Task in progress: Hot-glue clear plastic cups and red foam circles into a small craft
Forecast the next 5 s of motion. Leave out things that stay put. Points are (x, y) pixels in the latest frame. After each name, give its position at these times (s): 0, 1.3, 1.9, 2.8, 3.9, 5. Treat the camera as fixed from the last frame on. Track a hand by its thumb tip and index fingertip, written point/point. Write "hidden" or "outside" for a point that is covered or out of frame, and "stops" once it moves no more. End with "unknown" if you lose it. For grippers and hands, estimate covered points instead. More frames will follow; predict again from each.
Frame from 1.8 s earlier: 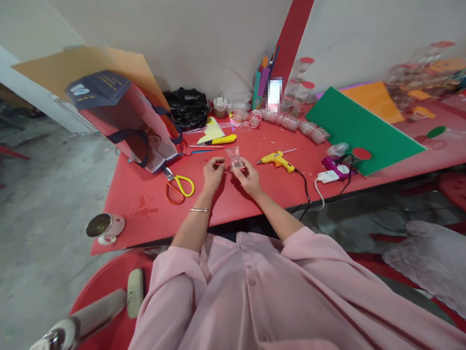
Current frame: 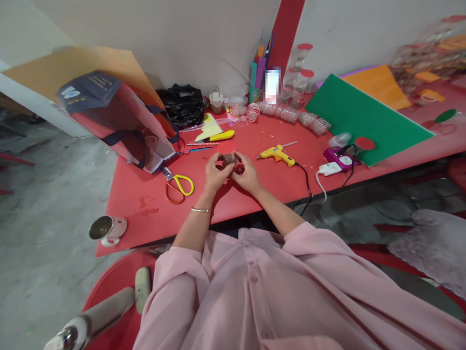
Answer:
clear plastic cup hourglass with red foam ends: (230, 159) (230, 161) (235, 157) (234, 159) (238, 158) (242, 158)
left hand: (233, 165)/(229, 159) (210, 153)/(220, 143) (208, 153)/(218, 145) (209, 153)/(218, 149) (210, 153)/(222, 152) (223, 158)/(225, 159)

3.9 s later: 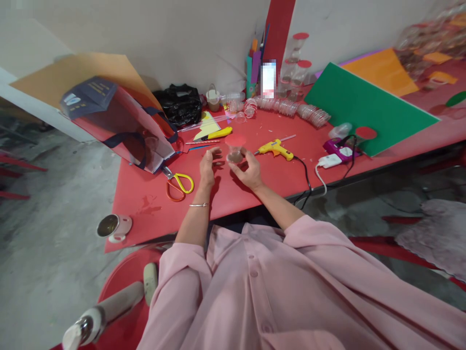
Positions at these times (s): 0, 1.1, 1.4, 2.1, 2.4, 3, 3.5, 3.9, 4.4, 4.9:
left hand: (206, 150)/(220, 149) (220, 155)/(222, 156) (224, 156)/(224, 160) (228, 159)/(228, 162) (226, 159)/(227, 163) (225, 160)/(227, 162) (226, 161)/(226, 163) (226, 161)/(226, 164) (223, 160)/(224, 162) (221, 159)/(222, 162)

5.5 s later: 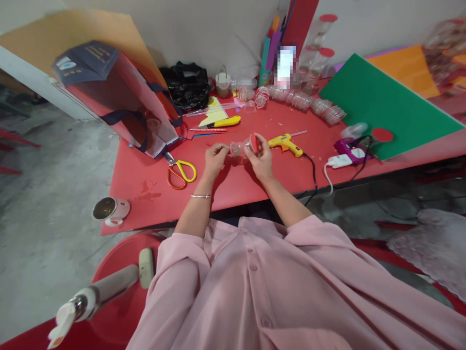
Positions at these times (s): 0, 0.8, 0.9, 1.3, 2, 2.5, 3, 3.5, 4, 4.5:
left hand: (228, 148)/(229, 152) (237, 149)/(233, 143) (235, 147)/(231, 142) (228, 142)/(226, 141) (221, 137)/(225, 143) stops
right hand: (245, 149)/(254, 134) (247, 148)/(254, 137) (245, 150)/(252, 138) (239, 154)/(248, 135) (234, 158)/(243, 141) (233, 159)/(242, 143) (236, 156)/(247, 142) (241, 153)/(248, 141) (240, 155)/(246, 144) (238, 155)/(244, 144)

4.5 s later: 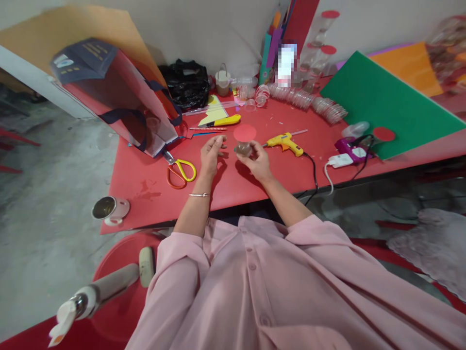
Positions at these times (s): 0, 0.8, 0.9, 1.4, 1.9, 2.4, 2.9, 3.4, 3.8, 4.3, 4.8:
left hand: (222, 137)/(225, 139) (223, 138)/(226, 140) (224, 138)/(227, 140) (224, 138)/(226, 141) (223, 139)/(227, 140) (225, 138)/(227, 141) (224, 139)/(227, 141) (230, 152)/(232, 148) (244, 158)/(238, 146) (237, 152)/(237, 144) (234, 149)/(235, 143)
right hand: (238, 154)/(244, 143) (239, 154)/(243, 143) (239, 153)/(244, 143) (239, 154)/(242, 143) (238, 155)/(245, 141) (244, 151)/(243, 141) (243, 151)/(239, 147) (235, 157)/(245, 140) (242, 153)/(246, 141) (244, 148)/(245, 142) (245, 148)/(244, 144)

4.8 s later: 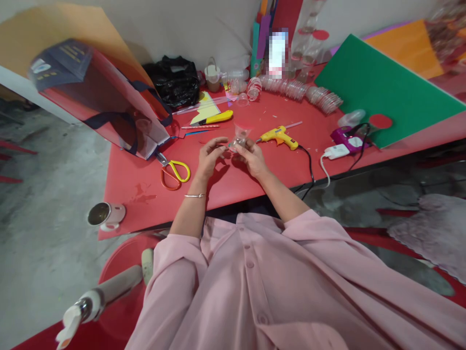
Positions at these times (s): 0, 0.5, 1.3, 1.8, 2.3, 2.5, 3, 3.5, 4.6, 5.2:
clear plastic cup hourglass with red foam ends: (238, 142) (230, 145) (225, 149) (226, 149) (221, 151) (222, 152) (219, 154) stops
left hand: (226, 147)/(227, 141) (219, 140)/(221, 137) (212, 137)/(220, 136) (213, 137)/(219, 135) (211, 135)/(218, 133) (214, 137)/(220, 135) (215, 137)/(219, 139) (212, 139)/(220, 139) (207, 139)/(220, 140) (213, 139)/(223, 142)
right hand: (236, 145)/(236, 141) (231, 151)/(228, 154) (223, 161)/(226, 154) (222, 166)/(230, 145) (220, 167)/(223, 152) (221, 165)/(223, 152) (222, 142)/(220, 142) (221, 137)/(226, 145) (219, 148)/(210, 145) (222, 146)/(222, 146)

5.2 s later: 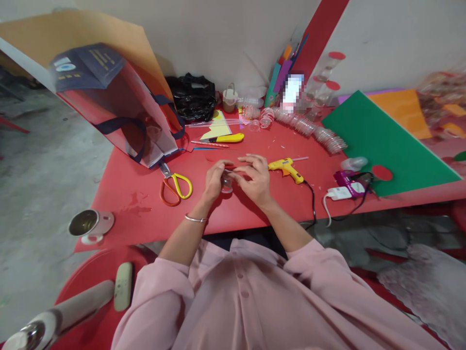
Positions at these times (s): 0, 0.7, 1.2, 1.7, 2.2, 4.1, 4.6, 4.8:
right hand: (232, 172)/(232, 171) (234, 173)/(232, 171) (239, 173)/(241, 172) (240, 180)/(238, 171) (241, 178)/(238, 171) (234, 178)/(227, 165) (232, 176)/(221, 165) (234, 177)/(230, 165)

